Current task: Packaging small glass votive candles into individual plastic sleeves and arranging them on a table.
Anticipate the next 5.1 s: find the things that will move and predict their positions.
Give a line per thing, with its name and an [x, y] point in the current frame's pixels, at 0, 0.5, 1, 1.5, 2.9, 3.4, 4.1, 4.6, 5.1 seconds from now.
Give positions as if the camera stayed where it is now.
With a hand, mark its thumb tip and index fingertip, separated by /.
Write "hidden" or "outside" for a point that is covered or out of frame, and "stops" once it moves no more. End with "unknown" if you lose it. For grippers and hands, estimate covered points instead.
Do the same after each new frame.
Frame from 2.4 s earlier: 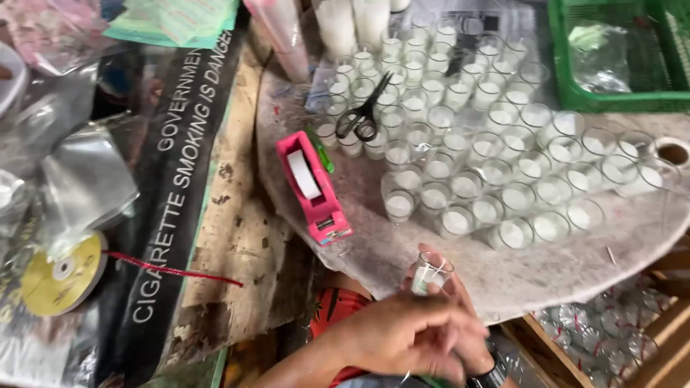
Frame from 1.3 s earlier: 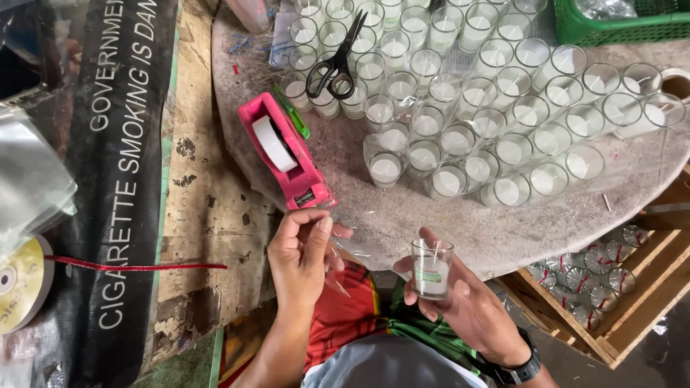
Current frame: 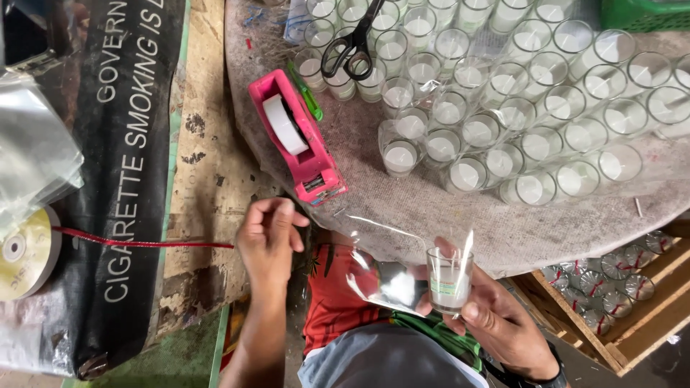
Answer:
small glass votive candle: [448, 279] [458, 287] [460, 290] [442, 285] [428, 297] [433, 291] [450, 290] [462, 290] [457, 289]
clear plastic sleeve: [397, 264] [453, 275] [449, 279] [433, 275] [425, 289] [414, 276] [403, 265] [409, 260] [423, 255]
left hand: [287, 205]/[290, 204] [296, 187]/[293, 184] [307, 205]/[308, 209] [312, 216]/[312, 218] [437, 305]/[429, 296] [383, 311]/[370, 242] [338, 236]/[344, 240] [344, 218]/[343, 221] [354, 217]/[353, 218]
right hand: [467, 307]/[439, 242] [473, 312]/[447, 249] [482, 318]/[447, 251] [459, 313]/[430, 250] [434, 321]/[404, 273] [445, 323]/[426, 255] [509, 289]/[436, 259] [487, 291]/[448, 264] [487, 291]/[431, 259]

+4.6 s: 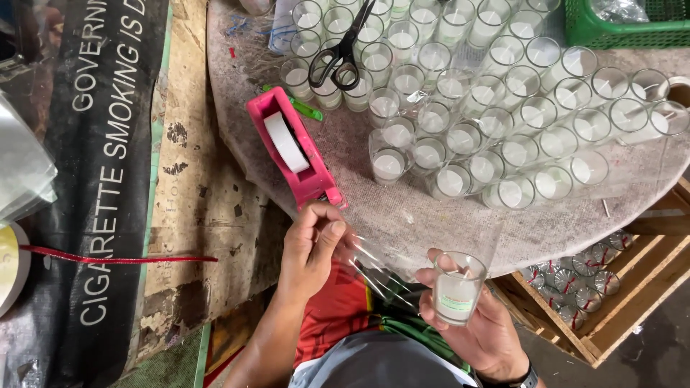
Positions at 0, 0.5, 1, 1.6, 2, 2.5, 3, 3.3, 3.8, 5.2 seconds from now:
small glass votive candle: [456, 289] [452, 287] [439, 288] [422, 287] [438, 291] [439, 294] [427, 288] [425, 283] [419, 274] [342, 231]
clear plastic sleeve: [404, 262] [419, 256] [421, 250] [417, 260] [436, 261] [439, 269] [432, 262] [421, 254] [415, 246] [345, 203]
left hand: [339, 222]/[338, 225] [351, 221]/[349, 222] [367, 226]/[357, 195] [386, 235]/[370, 202] [371, 253]/[395, 241] [397, 286]/[385, 287] [398, 278]/[386, 277] [409, 278]/[395, 278] [413, 272]/[398, 276] [296, 193]/[298, 205]
right hand: [481, 288]/[442, 264] [481, 288]/[424, 260] [475, 289]/[412, 265] [461, 280]/[399, 258] [437, 296]/[420, 273] [450, 305]/[418, 271] [447, 296]/[422, 268] [447, 278]/[420, 261] [415, 295]/[417, 239] [346, 244]/[332, 211]

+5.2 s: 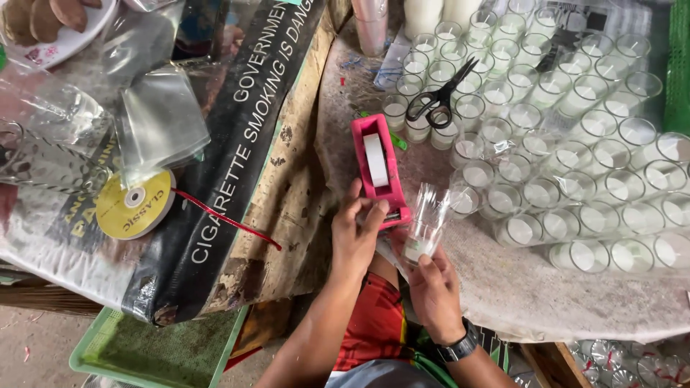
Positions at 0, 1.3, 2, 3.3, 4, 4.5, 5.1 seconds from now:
small glass votive candle: [418, 246] [463, 287] [472, 296] [494, 291] [506, 305] [516, 284] [531, 282]
clear plastic sleeve: [427, 222] [461, 258] [469, 265] [502, 262] [510, 274] [516, 257] [532, 254]
pink tape dispenser: [379, 172] [382, 172] [382, 172] [382, 172] [382, 172] [384, 174] [359, 126]
left hand: [383, 205]/[380, 216] [451, 309]/[431, 301] [462, 307]/[438, 300] [474, 302]/[437, 279] [406, 229]/[384, 207] [409, 228]/[363, 198] [380, 170]/[334, 147]
right hand: [421, 257]/[411, 227] [460, 309]/[465, 261] [476, 319]/[466, 271] [491, 315]/[487, 270] [523, 317]/[497, 260] [535, 295]/[514, 248] [556, 292]/[524, 248]

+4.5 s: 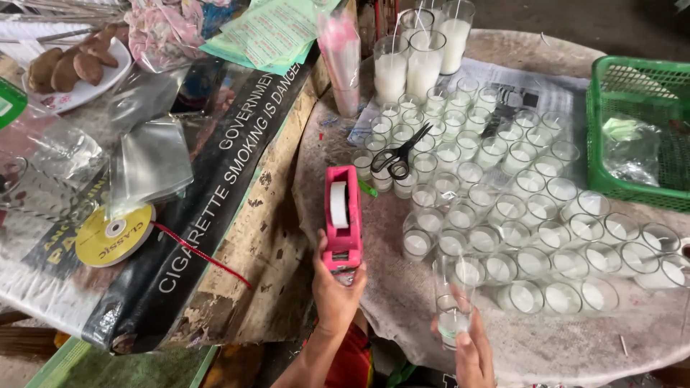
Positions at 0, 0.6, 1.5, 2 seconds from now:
small glass votive candle: [454, 322] [466, 320] [357, 237] [382, 225]
clear plastic sleeve: [454, 296] [466, 294] [361, 224] [386, 216]
pink tape dispenser: [342, 218] [325, 176] [308, 169] [308, 169]
left hand: [363, 268]/[323, 238] [342, 214]/[302, 193] [369, 257]/[355, 229] [388, 235]/[376, 209]
right hand: [466, 332]/[455, 290] [483, 329]/[463, 289] [406, 317]/[414, 273] [436, 330]/[430, 300]

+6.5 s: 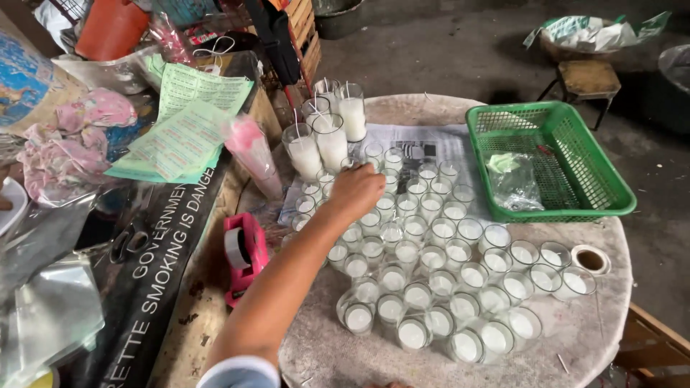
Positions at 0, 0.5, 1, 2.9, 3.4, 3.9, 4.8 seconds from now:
small glass votive candle: [372, 157] [390, 157] [401, 186] hidden hidden [380, 372] [366, 362]
clear plastic sleeve: hidden hidden hidden [55, 302] [62, 300] [119, 333] outside
left hand: [381, 192]/[379, 191] [397, 181]/[394, 175] [396, 182]/[395, 189] [87, 320]/[83, 321] [52, 308]/[52, 307] outside outside

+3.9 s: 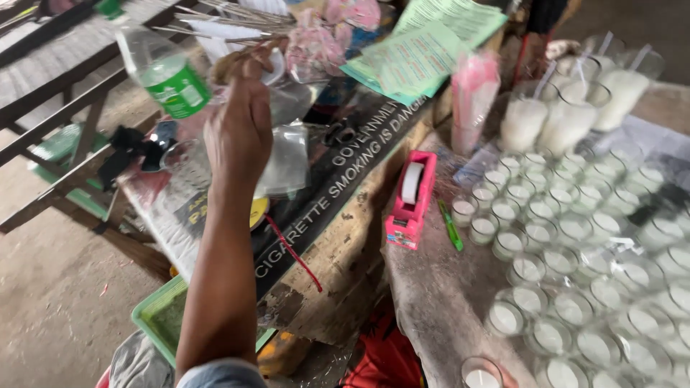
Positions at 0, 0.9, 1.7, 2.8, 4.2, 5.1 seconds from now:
small glass votive candle: [481, 375] [511, 370] [494, 364] [498, 371] outside [480, 372]
clear plastic sleeve: [315, 202] outside [445, 338] [467, 346] outside [480, 369]
left hand: [261, 104]/[265, 105] outside [425, 288]/[428, 299] [419, 292]/[422, 299] [403, 210]/[396, 219] [386, 247]/[384, 248]
right hand: [472, 382]/[482, 355] [523, 381]/[491, 357] outside/[482, 351] outside/[491, 362] outside outside/[469, 368]

